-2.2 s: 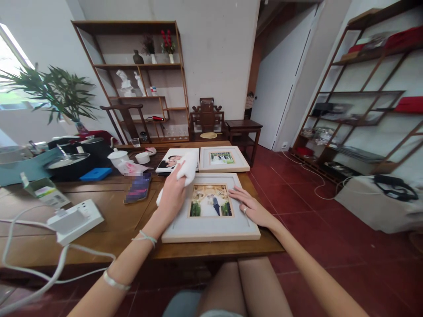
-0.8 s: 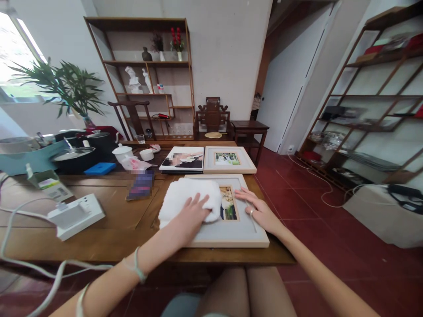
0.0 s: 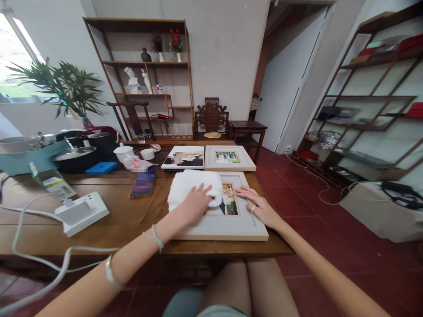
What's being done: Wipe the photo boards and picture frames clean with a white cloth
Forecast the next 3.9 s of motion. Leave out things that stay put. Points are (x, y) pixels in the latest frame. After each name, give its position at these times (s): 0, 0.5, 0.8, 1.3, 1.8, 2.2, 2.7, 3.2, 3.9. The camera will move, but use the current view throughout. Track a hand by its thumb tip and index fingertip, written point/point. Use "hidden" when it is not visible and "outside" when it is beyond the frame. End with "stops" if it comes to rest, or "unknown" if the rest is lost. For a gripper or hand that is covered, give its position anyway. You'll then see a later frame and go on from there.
white cloth: (194, 189) (198, 194) (207, 175) (219, 209) (228, 175) (198, 176) (183, 185) (189, 183) (191, 179)
left hand: (203, 203)/(212, 202) (211, 212)/(215, 206) (219, 188)/(222, 185) (238, 232)/(240, 225) (244, 184)/(244, 184) (202, 187)/(207, 190) (186, 201)/(195, 201) (198, 199)/(200, 199) (208, 192)/(207, 189)

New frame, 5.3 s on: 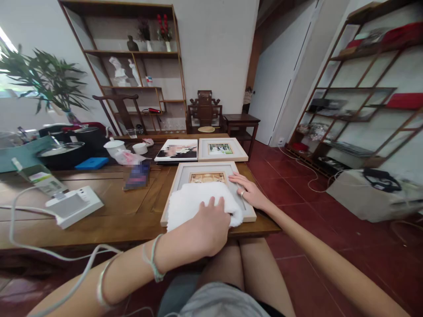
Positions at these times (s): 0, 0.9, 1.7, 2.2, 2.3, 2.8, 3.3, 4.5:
white cloth: (203, 205) (216, 197) (208, 182) (190, 169) (182, 164) (180, 201) (181, 167) hidden
left hand: (226, 227)/(225, 222) (237, 220)/(237, 214) (216, 195)/(223, 198) (194, 178)/(202, 180) (189, 178)/(197, 179) (194, 222)/(201, 213) (192, 178)/(195, 176) unknown

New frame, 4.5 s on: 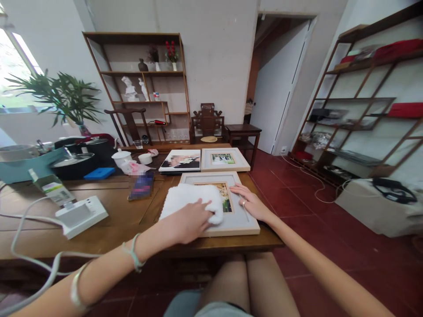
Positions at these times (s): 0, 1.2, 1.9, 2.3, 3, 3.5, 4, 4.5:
white cloth: hidden (179, 178) (193, 207) (196, 184) (191, 184) (188, 182) (190, 196) (191, 193)

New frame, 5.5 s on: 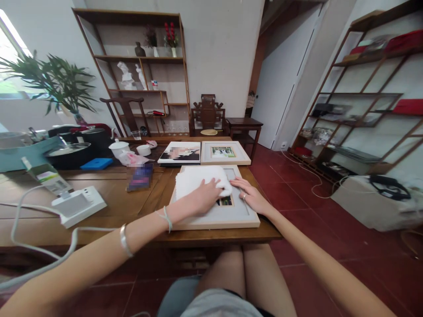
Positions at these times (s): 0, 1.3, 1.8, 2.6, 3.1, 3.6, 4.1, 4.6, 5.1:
white cloth: (202, 185) (210, 172) (214, 202) (195, 172) (203, 208) (200, 199) (174, 197) (179, 176) (177, 198)
left hand: (215, 197)/(220, 198) (225, 183)/(228, 184) (225, 222)/(235, 220) (207, 182)/(213, 179) (220, 230)/(226, 225) (209, 218)/(217, 219) (185, 213)/(193, 213) (189, 186)/(194, 188) (187, 212)/(200, 206)
right hand: (241, 196)/(228, 184) (239, 191)/(230, 178) (240, 190)/(233, 175) (236, 189)/(227, 182) (240, 193)/(229, 180) (241, 194)/(230, 182) (241, 195)/(228, 185) stops

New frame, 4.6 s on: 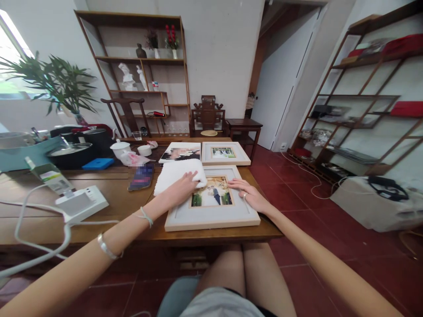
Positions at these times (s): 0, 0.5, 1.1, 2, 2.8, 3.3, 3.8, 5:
white cloth: (180, 176) (178, 197) (214, 169) (187, 201) (182, 205) (189, 169) (193, 206) (198, 187)
left hand: (190, 186)/(195, 188) (188, 211)/(201, 205) (229, 181)/(229, 182) (200, 216)/(208, 212) (201, 216)/(203, 218) (204, 182)/(204, 180) (210, 224)/(214, 221) (211, 201)/(217, 196)

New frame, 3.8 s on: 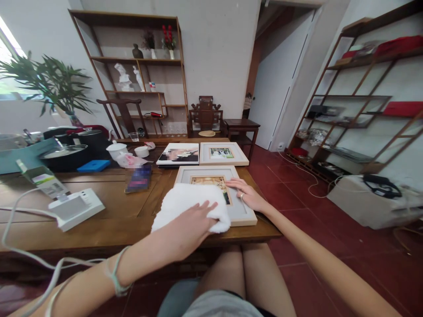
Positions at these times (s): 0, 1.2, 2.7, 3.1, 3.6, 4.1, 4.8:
white cloth: (192, 208) (196, 188) (217, 205) (212, 189) (215, 170) (179, 176) (184, 167)
left hand: (209, 226)/(213, 223) (210, 202)/(216, 197) (238, 224)/(237, 222) (231, 203)/(231, 200) (220, 181)/(228, 180) (184, 189)/(192, 193) (199, 180)/(198, 180)

